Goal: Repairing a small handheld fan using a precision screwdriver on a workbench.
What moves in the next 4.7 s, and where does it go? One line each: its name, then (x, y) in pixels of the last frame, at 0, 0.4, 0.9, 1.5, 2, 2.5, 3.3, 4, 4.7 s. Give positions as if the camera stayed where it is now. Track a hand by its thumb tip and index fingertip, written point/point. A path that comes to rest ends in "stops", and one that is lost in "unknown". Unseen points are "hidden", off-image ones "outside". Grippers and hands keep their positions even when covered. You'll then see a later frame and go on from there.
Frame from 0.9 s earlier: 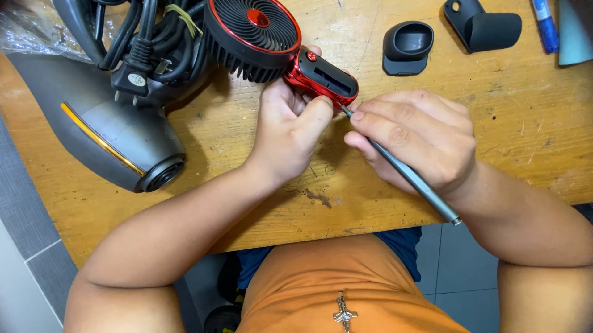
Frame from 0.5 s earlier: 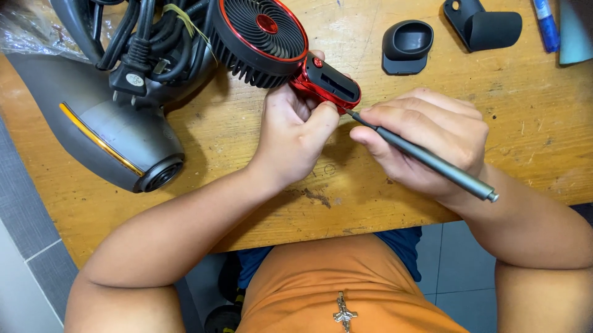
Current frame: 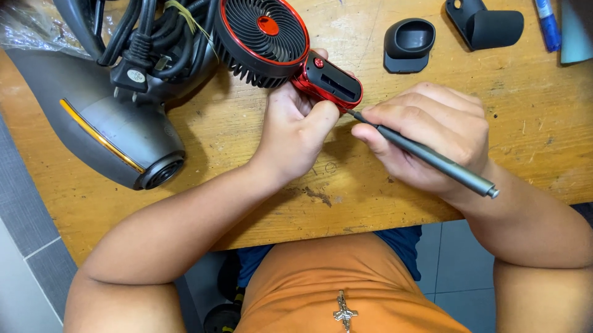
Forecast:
red and black handheld fan: (297, 57) (290, 54) (300, 48) (307, 47) (309, 51) (310, 55) (320, 61) (321, 61) (326, 69)
gray precision screwdriver: (424, 154) (427, 149) (452, 166) (448, 176) (455, 170) (455, 175) (451, 197) (470, 188) (489, 179)
left hand: (333, 102)/(335, 90) (332, 92)/(340, 85) (321, 106)/(342, 60) (325, 105)/(347, 63) (326, 100)/(350, 69) (328, 107)/(355, 85) (322, 114)/(357, 78) (310, 117)/(357, 78) (302, 124)/(359, 94)
right hand: (354, 133)/(364, 118) (354, 132)/(365, 116) (389, 150)/(389, 127) (378, 151)/(387, 129) (379, 144)/(389, 120) (375, 141)/(394, 122) (379, 155)/(386, 146) (389, 159)/(401, 135) (399, 155)/(404, 138)

